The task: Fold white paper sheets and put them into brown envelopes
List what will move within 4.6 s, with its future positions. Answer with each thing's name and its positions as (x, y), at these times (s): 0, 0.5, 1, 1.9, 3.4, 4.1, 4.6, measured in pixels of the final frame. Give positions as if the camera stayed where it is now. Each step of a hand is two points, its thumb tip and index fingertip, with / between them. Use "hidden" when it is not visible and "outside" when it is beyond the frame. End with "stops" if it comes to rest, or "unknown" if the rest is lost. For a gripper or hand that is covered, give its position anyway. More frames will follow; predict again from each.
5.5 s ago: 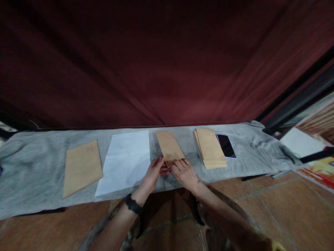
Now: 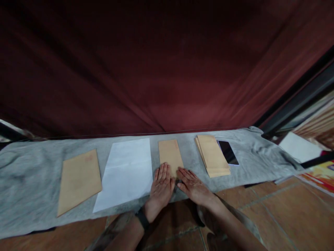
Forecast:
brown envelope: (170, 157) (170, 157) (171, 158) (172, 158) (173, 149) (174, 156) (174, 159)
left hand: (171, 181)/(171, 165) (177, 189)/(178, 174) (179, 197)/(174, 179) (176, 197)/(175, 179) (172, 165)/(167, 160) (169, 172)/(163, 170) (166, 178)/(164, 169)
right hand: (179, 186)/(177, 173) (182, 189)/(178, 174) (182, 195)/(178, 179) (178, 197)/(175, 178) (175, 171)/(172, 171) (182, 175)/(183, 174) (183, 176)/(185, 173)

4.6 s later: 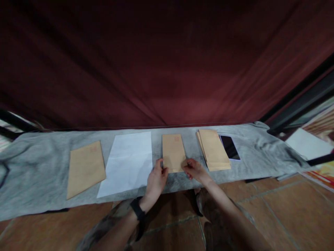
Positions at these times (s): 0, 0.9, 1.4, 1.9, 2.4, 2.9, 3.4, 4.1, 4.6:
left hand: (165, 169)/(164, 161) (184, 190)/(179, 173) (176, 188)/(179, 173) (176, 188)/(177, 174) (176, 189)/(174, 173) (173, 189)/(169, 174) (168, 189)/(170, 174) (171, 191)/(181, 175) (171, 190)/(179, 178)
right hand: (183, 168)/(184, 166) (186, 167)/(185, 165) (175, 182)/(174, 170) (178, 185)/(177, 171) (181, 182)/(183, 169) (185, 181)/(187, 169) (176, 185)/(175, 173) (181, 183)/(179, 171) (188, 182)/(188, 171)

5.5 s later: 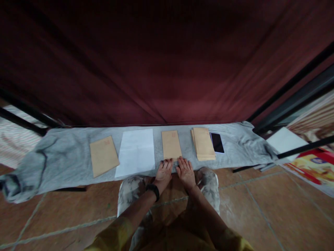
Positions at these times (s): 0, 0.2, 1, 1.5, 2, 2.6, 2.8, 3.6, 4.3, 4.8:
brown envelope: (171, 144) (171, 144) (171, 145) (172, 145) (173, 144) (173, 146) (173, 149) (174, 150) (174, 146) (199, 140)
left hand: (171, 172)/(173, 159) (169, 169)/(173, 159) (165, 169)/(170, 160) (164, 170)/(168, 160) (166, 172)/(166, 160) (172, 161)/(170, 161) unknown
right hand: (178, 168)/(178, 159) (177, 168)/(177, 159) (177, 167)/(178, 159) (181, 163)/(182, 158) (177, 155)/(178, 156) (180, 159)/(181, 159) (178, 161)/(177, 162) (177, 163)/(177, 164) (183, 165)/(180, 154) (207, 155)/(205, 158)

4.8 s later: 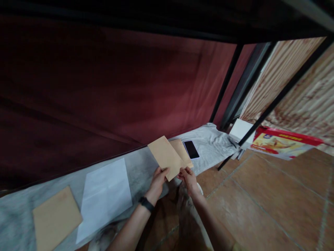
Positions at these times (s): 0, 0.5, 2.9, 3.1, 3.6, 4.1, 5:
brown envelope: (166, 158) (179, 155) stops
white paper sheet: (106, 195) (106, 195) (139, 193) (136, 194) (128, 156) (140, 186) (141, 181)
left hand: (171, 170)/(168, 166) (172, 175)/(170, 173) (125, 184)/(127, 184) (122, 179)/(125, 174) (107, 167)/(107, 163) (122, 204)/(133, 192) (117, 207)/(130, 191)
right hand: (181, 168)/(182, 172) (187, 161)/(190, 165) (157, 194)/(154, 189) (158, 183)/(156, 179) (148, 154)/(149, 152) (162, 184)/(152, 183) (158, 187)/(151, 181)

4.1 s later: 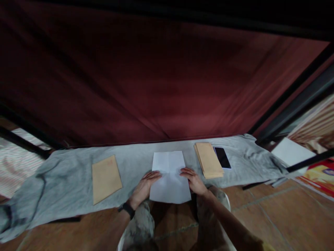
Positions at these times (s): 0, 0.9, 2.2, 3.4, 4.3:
white paper sheet: (170, 175) (171, 171) (171, 162) stops
left hand: (153, 185)/(163, 178) (149, 186)/(161, 176) (159, 168)/(160, 162) (173, 167)/(173, 160) (173, 164)/(170, 158)
right hand: (188, 180)/(179, 176) (186, 182)/(181, 175) (185, 168)/(185, 171) (176, 166)/(174, 160) (176, 163)/(174, 157)

